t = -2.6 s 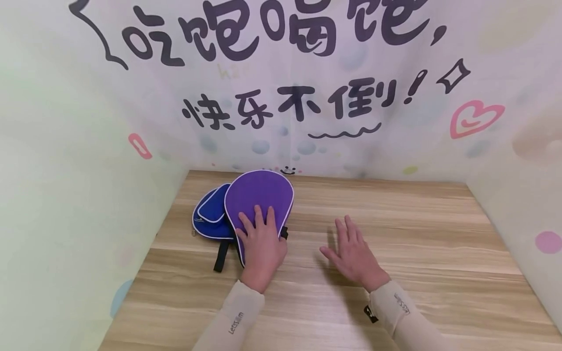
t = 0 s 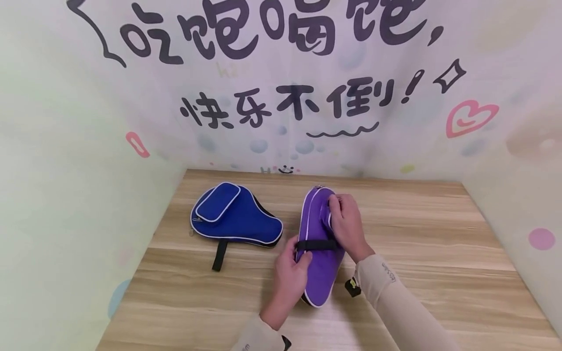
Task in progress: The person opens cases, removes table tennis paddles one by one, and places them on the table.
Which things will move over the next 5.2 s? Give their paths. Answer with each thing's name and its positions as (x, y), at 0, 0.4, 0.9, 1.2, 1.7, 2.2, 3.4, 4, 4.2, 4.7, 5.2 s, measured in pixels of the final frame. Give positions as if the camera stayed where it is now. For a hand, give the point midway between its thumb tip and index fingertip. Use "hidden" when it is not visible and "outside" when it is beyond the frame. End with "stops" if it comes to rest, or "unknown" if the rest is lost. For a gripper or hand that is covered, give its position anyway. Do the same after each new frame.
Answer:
purple paddle case: (320, 244) (330, 253) (332, 256) stops
left hand: (307, 244) (309, 259) (306, 261) (304, 260) (330, 259) (339, 275) unknown
right hand: (330, 198) (321, 210) (315, 214) (315, 212) (314, 209) (312, 199) (298, 212) (301, 212) (304, 211) (305, 209) (301, 211)

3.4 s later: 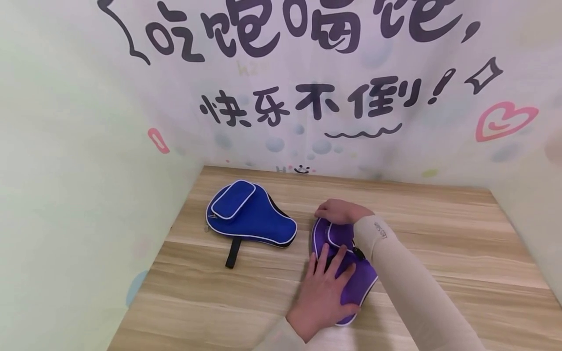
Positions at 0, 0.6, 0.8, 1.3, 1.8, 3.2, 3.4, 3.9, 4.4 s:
right hand: (314, 213) (317, 214) (319, 213) (321, 211) (316, 212) (319, 214) (318, 213) (321, 211) (330, 208)

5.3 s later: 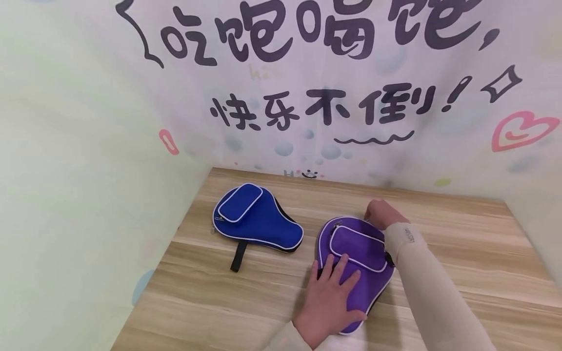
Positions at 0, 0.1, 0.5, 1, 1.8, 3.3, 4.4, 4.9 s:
purple paddle case: (353, 268) (353, 268) (354, 267) (354, 267) (354, 262) (353, 256) stops
right hand: (366, 220) (370, 221) (379, 226) (387, 235) (398, 252) (352, 323) (378, 297) (385, 273)

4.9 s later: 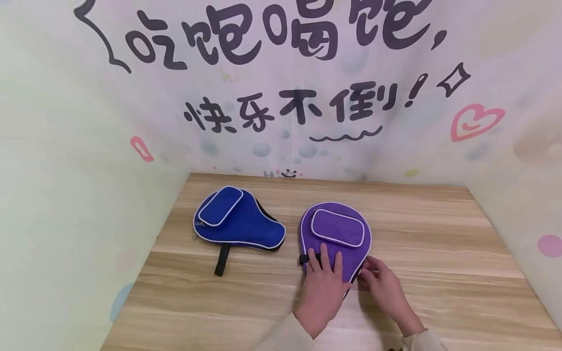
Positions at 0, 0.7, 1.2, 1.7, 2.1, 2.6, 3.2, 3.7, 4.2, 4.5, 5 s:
purple paddle case: (334, 249) (334, 249) (333, 247) (328, 243) (321, 245) (308, 247) stops
left hand: (344, 267) (342, 267) (339, 264) (331, 257) (315, 259) (281, 258) (269, 260) (269, 261) unknown
right hand: (364, 262) (361, 261) (360, 262) (360, 262) (360, 262) (359, 262) (359, 262) (359, 261) (335, 270) (330, 277) (356, 272)

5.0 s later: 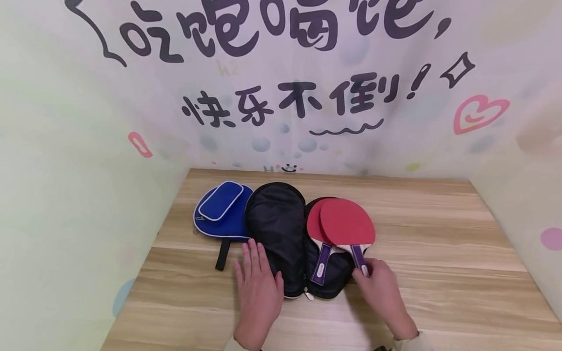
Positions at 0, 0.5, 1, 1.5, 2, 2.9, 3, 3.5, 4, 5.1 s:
red table tennis paddle: (349, 229) (367, 220) (429, 207) (448, 210) (456, 213) (461, 218) (453, 221) stops
red table tennis paddle: (322, 233) (322, 233) (322, 233) (322, 233) (322, 233) (322, 233) (322, 233) (322, 233) (339, 236) (344, 230)
right hand: (357, 267) (384, 252) (443, 239) (458, 235) (460, 239) (462, 247) (456, 244) (369, 241) (331, 264) (346, 263)

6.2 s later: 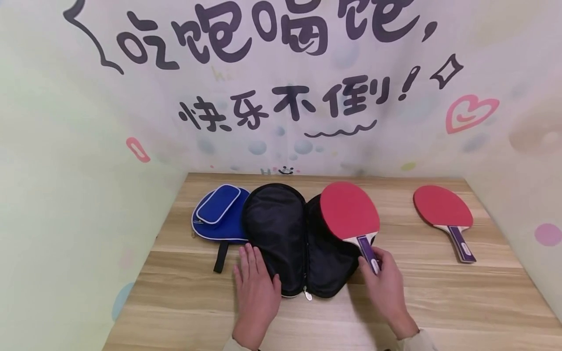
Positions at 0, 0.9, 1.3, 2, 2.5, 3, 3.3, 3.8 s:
purple paddle case: (306, 242) (304, 243) (306, 242) (305, 242) (306, 242) (306, 242) (308, 242) (322, 242)
red table tennis paddle: (352, 217) (452, 208) stops
left hand: (266, 260) (265, 260) (264, 260) (264, 260) (264, 259) (267, 256) (274, 254) (301, 260)
right hand: (365, 253) (458, 232) (457, 232) (463, 240) (437, 223) (366, 229) stops

